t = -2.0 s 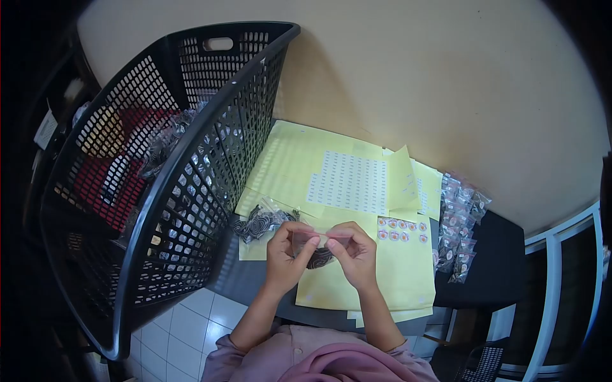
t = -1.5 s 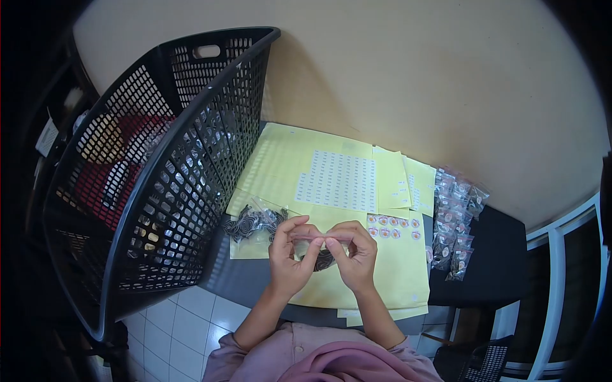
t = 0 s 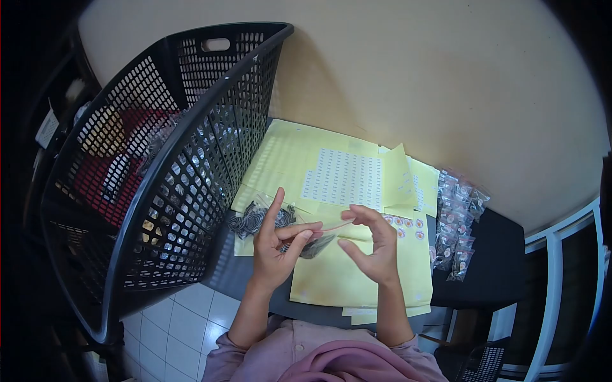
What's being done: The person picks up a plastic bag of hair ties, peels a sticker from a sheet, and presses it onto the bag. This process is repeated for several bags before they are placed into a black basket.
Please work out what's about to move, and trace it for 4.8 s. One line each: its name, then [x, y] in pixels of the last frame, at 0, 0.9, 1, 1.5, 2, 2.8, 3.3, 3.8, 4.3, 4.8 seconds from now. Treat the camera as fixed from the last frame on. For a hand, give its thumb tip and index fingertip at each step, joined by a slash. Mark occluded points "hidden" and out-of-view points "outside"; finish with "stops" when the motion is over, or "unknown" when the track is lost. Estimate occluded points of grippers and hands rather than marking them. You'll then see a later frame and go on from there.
clear zip bag of striped hair ties: [317, 240] [308, 242] [307, 239] [275, 216] [260, 217] [262, 217] [262, 217] [281, 198] [317, 223] [333, 231]
small white label sticker: hidden hidden hidden hidden hidden hidden [311, 173] [325, 153] [310, 203] [322, 214]
left hand: [305, 231]/[276, 191] [295, 235]/[280, 197] [295, 233]/[275, 187] [268, 193]/[271, 189] [251, 192]/[255, 189] [253, 193]/[257, 190] [252, 194]/[257, 190] [266, 189]/[268, 186] [310, 210]/[313, 199] [324, 219]/[326, 208]
right hand: [342, 234]/[351, 208] [330, 239]/[335, 218] [338, 231]/[342, 209] [317, 173]/[320, 157] [304, 177]/[313, 165] [309, 176]/[316, 168] [309, 176]/[313, 172] [326, 159]/[323, 159] [319, 204]/[319, 202] [332, 216]/[333, 213]

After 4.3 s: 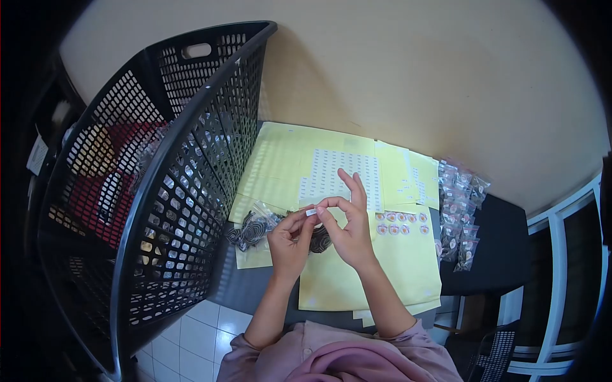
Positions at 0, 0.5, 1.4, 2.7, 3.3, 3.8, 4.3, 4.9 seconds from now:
clear zip bag of striped hair ties: [319, 232] [338, 238] [361, 245] [317, 271] [327, 257] [329, 261] [329, 262] [352, 251]
small white label sticker: [311, 212] [324, 222] hidden hidden hidden hidden hidden [347, 225]
round pink logo sticker: [404, 230] [404, 230] [404, 230] [404, 230] [404, 230] [405, 229] [413, 227] [421, 234]
left hand: [311, 219]/[313, 206] [326, 227]/[327, 215] [346, 226]/[351, 226] [315, 239]/[323, 249] [321, 226]/[331, 223] [329, 231]/[331, 237] [328, 232]/[329, 239] [337, 222]/[349, 224]
right hand: [320, 212]/[320, 210] [335, 224]/[336, 221] [379, 229]/[393, 224] [340, 246]/[339, 219] [402, 236]/[408, 228] [406, 232]/[407, 232] [418, 228]/[417, 229] [421, 242]/[424, 243]

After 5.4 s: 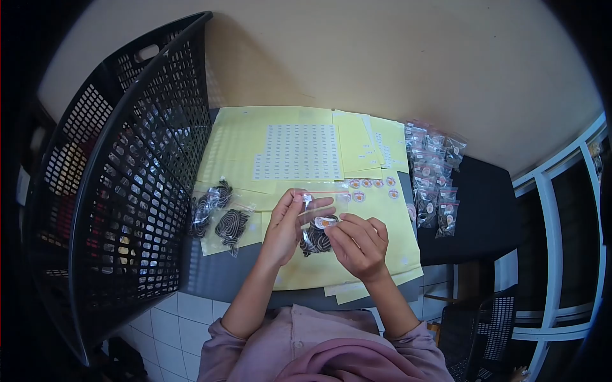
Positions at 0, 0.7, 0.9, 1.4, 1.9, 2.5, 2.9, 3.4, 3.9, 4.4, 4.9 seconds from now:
clear zip bag of striped hair ties: [318, 227] [321, 226] [322, 226] [348, 231] [381, 232] [479, 193] [425, 223] [431, 221] stops
small white label sticker: [306, 199] [308, 199] [306, 199] [336, 205] [375, 212] [480, 177] [422, 209] [427, 208] hidden hidden hidden
round pink logo sticker: [324, 223] [325, 219] [327, 219] [352, 224] [387, 230] [481, 193] [427, 223] stops
left hand: [298, 193]/[310, 198] [321, 211]/[321, 193] [322, 209]/[316, 187] [357, 227]/[347, 187] [392, 237]/[387, 193] [333, 221]/[324, 197] [309, 218]/[298, 199] [289, 229]/[282, 208] [299, 259]/[308, 229] [226, 229]/[212, 215] [230, 237]/[220, 224]
right hand: [331, 230]/[335, 231] [333, 232]/[331, 222] [331, 243]/[328, 228] [358, 236]/[361, 219] [389, 243]/[393, 221] [480, 200]/[482, 194] [431, 229]/[434, 222] [441, 227]/[446, 223] [347, 236]/[306, 240] [374, 196]/[377, 187] [314, 220]/[315, 204]

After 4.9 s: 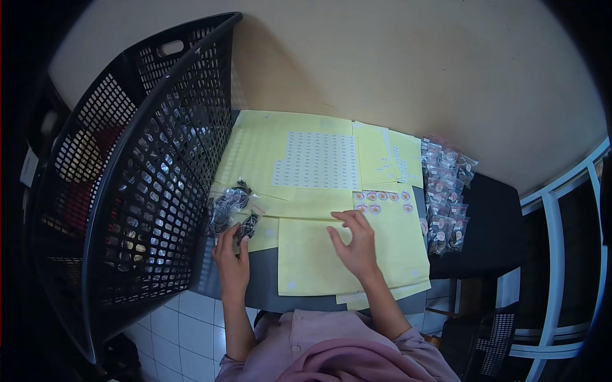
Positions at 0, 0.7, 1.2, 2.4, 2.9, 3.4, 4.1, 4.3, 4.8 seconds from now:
clear zip bag of striped hair ties: [248, 225] [330, 250] [355, 255] [341, 234] [341, 235] [340, 234] [377, 237] [379, 227] [358, 223]
round pink logo sticker: [407, 208] [407, 208] [407, 208] [407, 208] [410, 207] [418, 206] [390, 249] [394, 231] [371, 234]
left hand: [248, 240]/[238, 227] [336, 242]/[328, 227] [352, 249]/[345, 223] [375, 233]/[387, 210] [375, 235]/[387, 209] [375, 234]/[387, 209] [383, 196]/[372, 161] [363, 196]/[355, 169] [361, 242]/[358, 212]
right hand: [333, 229]/[336, 214] [348, 241]/[347, 235] [371, 253]/[371, 248] [406, 209]/[411, 209] [411, 206]/[413, 208] [425, 204]/[424, 205] [399, 246]/[393, 232] [403, 233]/[395, 218] [375, 246]/[379, 241]

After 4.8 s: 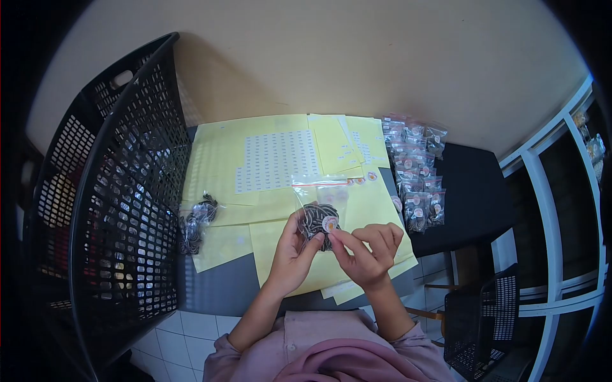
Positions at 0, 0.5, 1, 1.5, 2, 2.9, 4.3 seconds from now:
clear zip bag of striped hair ties: [318, 216] [319, 220] [315, 221] [318, 226] [319, 234] [209, 187] [205, 191]
round pink logo sticker: [330, 224] [334, 233] [323, 231] [326, 229] [321, 237] [203, 181] hidden
left hand: [322, 234]/[315, 205] [321, 241]/[312, 209] [319, 243]/[312, 211] [319, 242]/[313, 211] [322, 237]/[319, 219] [205, 186]/[211, 175] [195, 184]/[205, 176]
right hand: [336, 237]/[337, 231] [334, 241]/[335, 242] [323, 236]/[329, 233] [333, 231]/[350, 214] [327, 235]/[357, 200] [279, 187]/[280, 166] [236, 182]/[243, 163]

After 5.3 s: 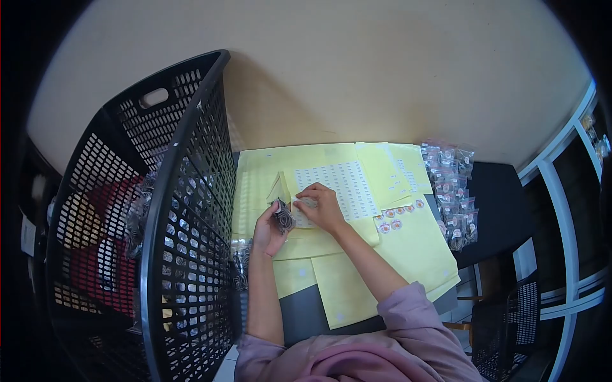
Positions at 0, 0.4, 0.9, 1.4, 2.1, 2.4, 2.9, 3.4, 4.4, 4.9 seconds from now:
clear zip bag of striped hair ties: [281, 210] [287, 209] [280, 204] [366, 220] [421, 239] [428, 253] [426, 256] [426, 254] [487, 233] [487, 227]
round pink logo sticker: hidden [283, 206] [284, 202] [373, 220] [419, 245] [435, 254] [432, 257] [433, 256] [489, 238] [488, 230]
small white label sticker: [295, 201] [297, 198] [315, 182] [397, 196] [430, 219] [435, 229] [428, 230] [433, 226] [483, 218] [480, 219]
left hand: [273, 203]/[282, 201] [279, 202]/[287, 201] [288, 202]/[281, 196] [374, 221]/[364, 203] [426, 236]/[420, 218] [431, 251]/[423, 226] [429, 254]/[421, 226] [431, 253]/[424, 226] [489, 236]/[485, 214] [485, 217]/[484, 219]
right hand: [298, 203]/[300, 196] [296, 200]/[299, 196] [319, 178]/[317, 178] [397, 202]/[404, 198] [434, 221]/[437, 216] [439, 230]/[448, 223] [436, 237]/[440, 223] [443, 237]/[442, 225] [488, 239]/[490, 216] [484, 234]/[484, 228]

